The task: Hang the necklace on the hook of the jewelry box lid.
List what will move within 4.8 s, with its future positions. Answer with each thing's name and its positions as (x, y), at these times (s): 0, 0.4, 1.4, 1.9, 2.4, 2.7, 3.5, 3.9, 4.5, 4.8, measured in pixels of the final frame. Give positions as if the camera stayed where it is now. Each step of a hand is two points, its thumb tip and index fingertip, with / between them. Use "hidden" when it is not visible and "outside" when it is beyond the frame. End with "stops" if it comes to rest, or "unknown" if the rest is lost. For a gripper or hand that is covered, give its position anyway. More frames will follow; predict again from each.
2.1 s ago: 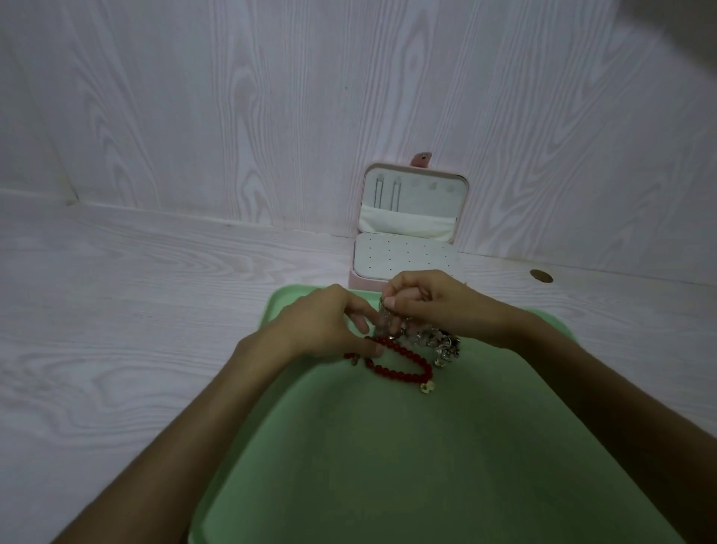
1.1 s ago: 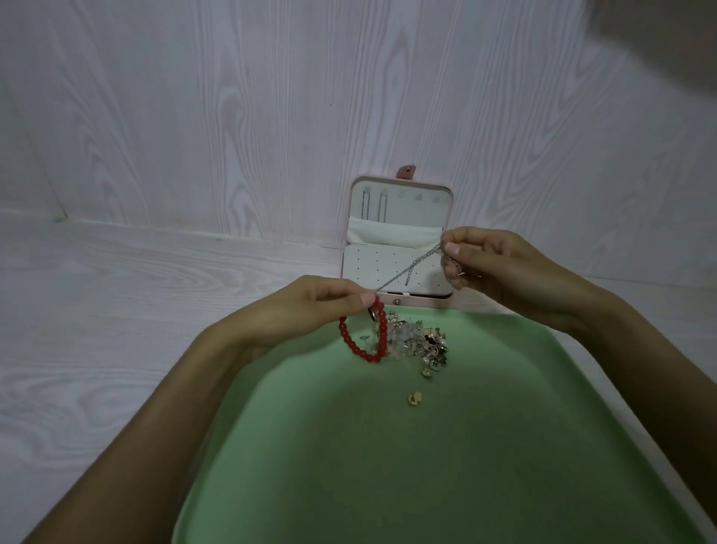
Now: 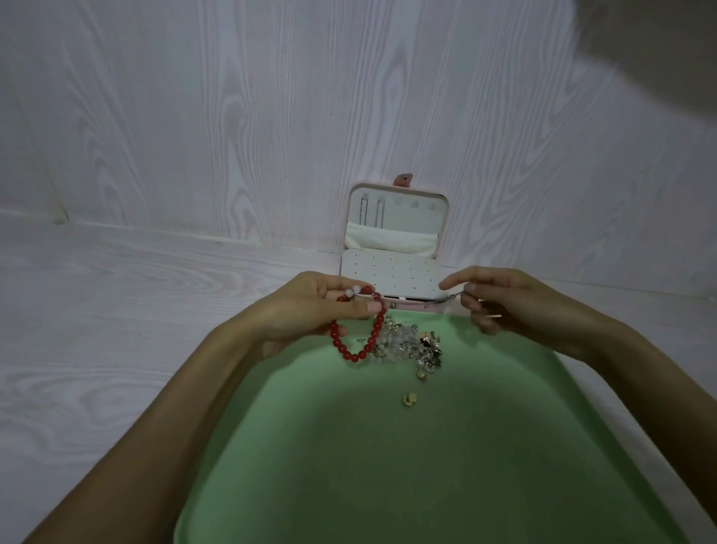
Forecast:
red bead bracelet: (357, 328) (375, 330) (360, 352) (350, 355) stops
necklace with dark pendant: (426, 298) (411, 313) (443, 292) (446, 283) (453, 262) (472, 262) (487, 268) (443, 289) (353, 275) (430, 210)
left hand: (382, 310)/(385, 298) (416, 322)/(408, 310) (385, 331)/(400, 322) (421, 279)/(432, 298) (408, 220)/(415, 234) (412, 257)/(398, 268) (502, 205)/(503, 224) (404, 260)/(396, 255) (396, 181)/(403, 205) (392, 235)/(363, 265)
right hand: (462, 285)/(438, 291) (396, 294)/(403, 310) (440, 271)/(434, 290) (439, 269)/(440, 293) (467, 259)/(481, 289) (495, 243)/(529, 271) (438, 277)/(417, 278) (485, 307)/(510, 304) (353, 237)/(338, 242) (439, 172)/(435, 205)

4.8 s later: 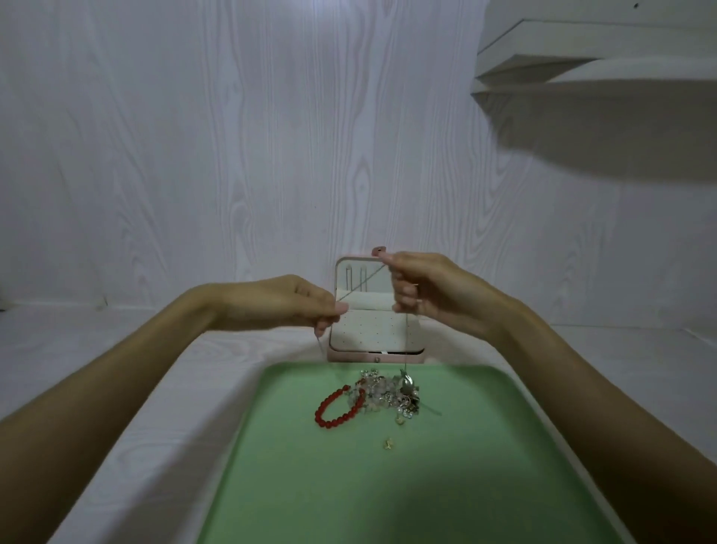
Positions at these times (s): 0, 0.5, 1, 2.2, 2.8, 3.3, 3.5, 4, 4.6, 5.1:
necklace with dark pendant: (375, 286) (375, 311) (383, 272) (392, 277) (388, 278) (380, 271) (386, 277) (376, 278) stops
left hand: (349, 307)/(330, 330) (373, 276)/(378, 299) (381, 318)/(391, 342) (381, 281)/(369, 282) (382, 291)/(382, 286) (375, 294)/(379, 285) (385, 294)/(379, 292) (374, 268)/(376, 278) (372, 267)/(369, 270) (370, 292)/(373, 282)
right hand: (377, 260)/(380, 282) (374, 315)/(391, 334) (389, 200)/(394, 225) (396, 235)/(399, 254) (392, 232)/(392, 252) (394, 235)/(390, 247) (392, 254)/(389, 260) (381, 261)/(380, 267) (382, 263)/(396, 278) (377, 295)/(382, 286)

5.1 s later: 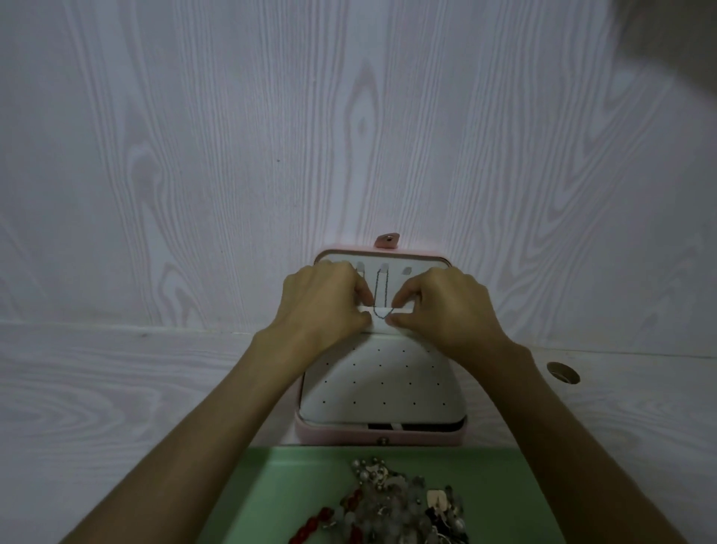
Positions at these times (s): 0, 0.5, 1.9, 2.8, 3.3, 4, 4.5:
red bead bracelet: (323, 522) (323, 522) (323, 522) outside outside stops
clear bead bracelet with square charm: (389, 514) (389, 514) (389, 514) (389, 514) (387, 522) (386, 517) (392, 488)
pale bead bracelet with gold charms: hidden hidden (394, 531) (394, 531) (394, 531) (391, 534) (409, 496)
left hand: (370, 308)/(375, 290) (378, 319)/(373, 300) (384, 499)/(371, 476) (333, 500)/(324, 488) outside/(392, 537) outside/(429, 517) (404, 480)/(414, 471)
right hand: (382, 313)/(390, 295) (380, 293)/(396, 297) (422, 501)/(400, 468) (460, 465)/(441, 458) outside (470, 543)/(467, 537) (452, 472)/(445, 472)

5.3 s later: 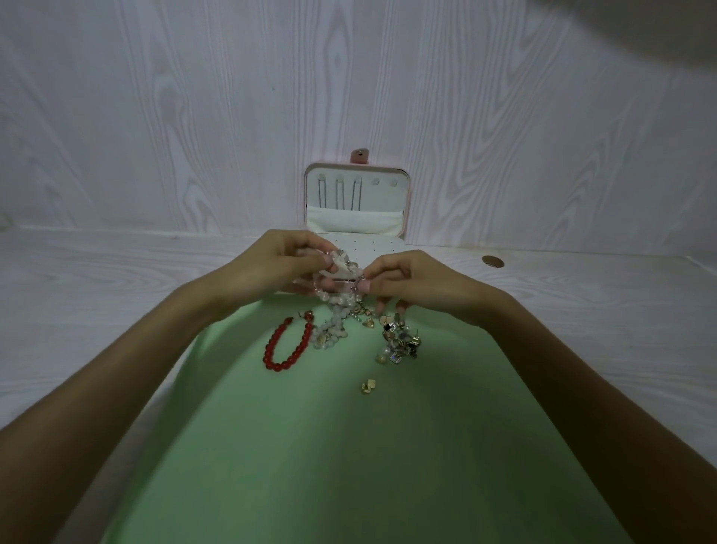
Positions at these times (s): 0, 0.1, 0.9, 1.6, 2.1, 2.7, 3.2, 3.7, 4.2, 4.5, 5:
thin silver necklace: (347, 279) (353, 285) (349, 295) (345, 299) (348, 293) (352, 272) (353, 242) (371, 221) (377, 240) (365, 270) (357, 275)
clear bead bracelet with square charm: (339, 283) (338, 298) (330, 343) stops
left hand: (330, 260)/(339, 257) (327, 283)/(336, 283) (327, 294)/(330, 299) (341, 310)/(345, 308) (342, 296)/(344, 294) (342, 282)/(340, 286) (335, 225)/(341, 232) (347, 204)/(353, 207) (342, 240)/(357, 260) (328, 254)/(338, 273) (352, 251)/(353, 268)
right hand: (358, 289)/(358, 291) (364, 298)/(362, 305) (375, 291)/(365, 290) (347, 305)/(335, 294) (356, 307)/(354, 302) (359, 267)/(360, 269) (355, 258)/(355, 257) (374, 252)/(382, 258) (402, 216)/(409, 233) (404, 269)/(411, 285) (352, 274)/(353, 287)

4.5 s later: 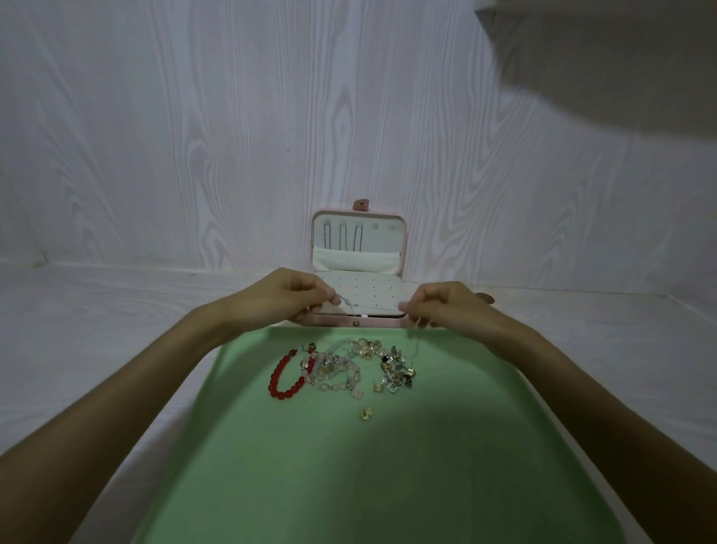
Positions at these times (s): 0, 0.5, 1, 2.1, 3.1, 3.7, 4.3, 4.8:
thin silver necklace: (364, 306) (357, 311) (374, 271) (383, 237) (387, 237) (379, 228) (376, 235) (378, 237)
left hand: (332, 292)/(340, 309) (353, 290)/(354, 305) (384, 322)/(388, 299) (358, 232)/(363, 241) (361, 252)/(370, 250) (363, 241)/(373, 234) (377, 244)/(374, 237) (380, 244)/(376, 228)
right hand: (399, 305)/(405, 320) (352, 310)/(354, 322) (377, 226)/(375, 245) (407, 179)/(401, 193) (406, 184)/(400, 194) (398, 184)/(391, 192) (387, 202)/(381, 210) (383, 222)/(380, 228)

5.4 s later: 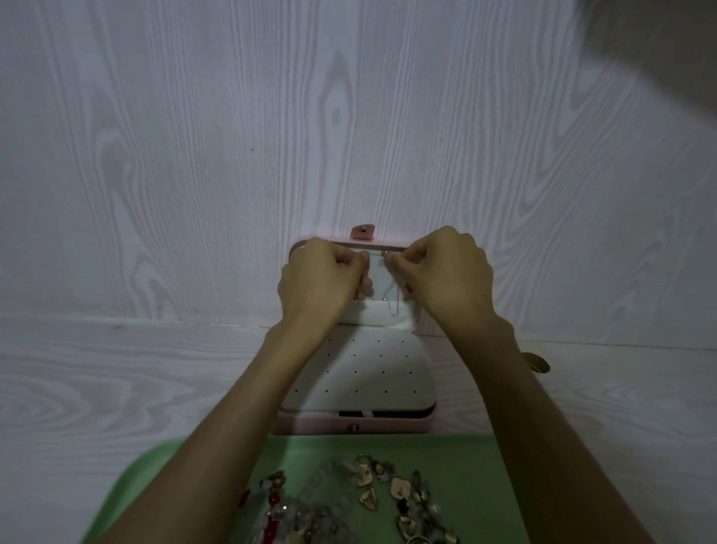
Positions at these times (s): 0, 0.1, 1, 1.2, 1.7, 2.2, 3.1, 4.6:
thin silver necklace: (388, 278) (388, 278) (383, 292) (383, 286) (380, 284) (379, 282) (379, 282) (379, 304)
left hand: (364, 250)/(372, 274) (363, 253)/(370, 280) (369, 284)/(369, 274) (369, 281)/(369, 276) (363, 297)/(362, 298) (365, 296)/(376, 284) (366, 301)/(373, 284) (296, 525)/(291, 490)
right hand: (387, 247)/(397, 261) (389, 246)/(401, 268) (387, 305)/(399, 294) (376, 308)/(392, 295) (381, 273)/(388, 272) (405, 295)/(382, 298) (395, 308)/(379, 295) outside/(343, 531)

